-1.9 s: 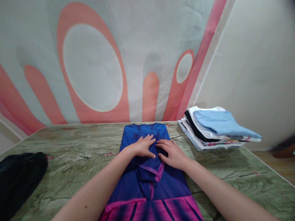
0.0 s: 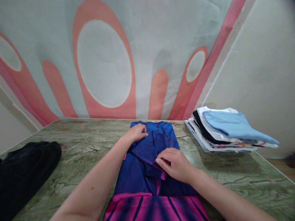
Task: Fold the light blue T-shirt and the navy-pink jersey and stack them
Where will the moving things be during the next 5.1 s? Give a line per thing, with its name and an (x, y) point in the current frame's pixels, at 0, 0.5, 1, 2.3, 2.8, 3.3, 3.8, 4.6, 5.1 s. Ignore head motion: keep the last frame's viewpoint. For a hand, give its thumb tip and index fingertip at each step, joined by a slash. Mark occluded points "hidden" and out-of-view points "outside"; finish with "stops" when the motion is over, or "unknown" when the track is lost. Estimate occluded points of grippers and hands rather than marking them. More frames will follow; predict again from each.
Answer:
left hand: (147, 136)/(145, 134) (143, 146)/(138, 143) (169, 134)/(166, 137) (137, 125)/(137, 124) (136, 124)/(135, 123) (132, 123)/(133, 123) (134, 121)/(133, 121) (147, 139)/(150, 137) (153, 153)/(156, 148)
right hand: (157, 161)/(159, 165) (158, 166)/(158, 165) (164, 156)/(168, 156) (169, 140)/(171, 143) stops

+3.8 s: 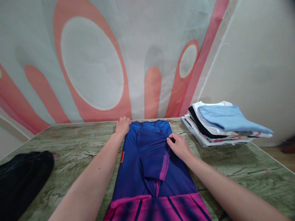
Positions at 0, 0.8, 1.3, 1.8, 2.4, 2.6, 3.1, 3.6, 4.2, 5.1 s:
left hand: (130, 123)/(129, 123) (143, 140)/(147, 137) (150, 154)/(153, 149) (155, 165)/(159, 146) (145, 133)/(146, 134) (147, 140)/(144, 131) (149, 140)/(151, 134) (151, 140)/(154, 134) (149, 140)/(150, 136) (145, 136)/(146, 131)

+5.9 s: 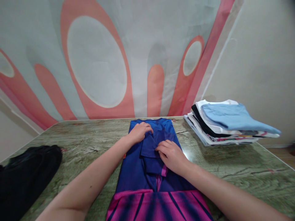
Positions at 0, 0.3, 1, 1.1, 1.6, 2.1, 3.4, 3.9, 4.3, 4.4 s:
left hand: (144, 132)/(153, 134) (146, 130)/(147, 129) (150, 143)/(153, 140) (152, 147)/(155, 143) (151, 146)/(151, 135) (150, 145)/(157, 139) (144, 158)/(151, 155) (141, 145)/(144, 147) (134, 144)/(137, 146) (132, 146)/(135, 148)
right hand: (161, 151)/(156, 152) (162, 151)/(158, 146) (159, 150)/(159, 153) (159, 150)/(159, 154) (159, 150)/(160, 154) (160, 149)/(160, 153) (161, 160)/(158, 149) (165, 159)/(159, 147) (164, 161)/(158, 150) (163, 162)/(156, 150)

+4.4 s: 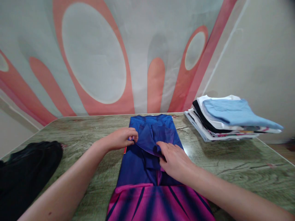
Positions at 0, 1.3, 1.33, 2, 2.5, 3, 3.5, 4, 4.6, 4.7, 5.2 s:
left hand: (133, 142)/(136, 143) (144, 131)/(145, 125) (144, 130)/(145, 124) (148, 127)/(151, 122) (140, 138)/(140, 131) (138, 138)/(142, 130) (138, 136)/(143, 129) (143, 138)/(145, 136) (142, 138)/(137, 137) (143, 136)/(139, 135) (145, 131)/(146, 127)
right hand: (164, 157)/(157, 146) (161, 162)/(159, 161) (161, 162)/(159, 161) (160, 164)/(156, 164) (160, 163)/(166, 162) (160, 167)/(161, 168) (163, 146)/(165, 150) (158, 160)/(159, 162) (158, 170)/(164, 170) (158, 170)/(165, 169) (167, 158)/(165, 156)

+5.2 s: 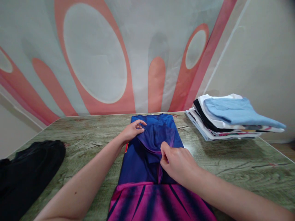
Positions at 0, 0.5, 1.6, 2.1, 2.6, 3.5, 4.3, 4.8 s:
left hand: (146, 131)/(146, 126) (145, 133)/(148, 131) (151, 125)/(148, 127) (148, 122)/(147, 124) (163, 167)/(166, 149) (155, 117)/(157, 119) (154, 121)/(155, 124) (156, 123)/(153, 125)
right hand: (167, 156)/(165, 155) (167, 156)/(163, 152) (162, 160)/(165, 163) (164, 146)/(168, 151) (174, 133)/(171, 131) (173, 129)/(171, 126) (171, 129)/(171, 129) (170, 128)/(171, 129)

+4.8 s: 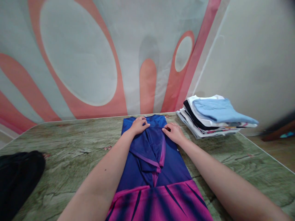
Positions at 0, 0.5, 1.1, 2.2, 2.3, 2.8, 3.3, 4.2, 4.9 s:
left hand: (149, 125)/(147, 126) (149, 125)/(147, 127) (151, 137)/(154, 134) (157, 141)/(155, 138) (157, 140)/(155, 137) (151, 142)/(149, 139) (158, 148)/(157, 145) (158, 143)/(162, 134) (148, 131)/(149, 126)
right hand: (164, 129)/(165, 130) (164, 127)/(165, 130) (160, 135)/(155, 137) (164, 167)/(160, 168) (165, 166)/(160, 168) (165, 171)/(152, 171) (160, 172)/(153, 163) stops

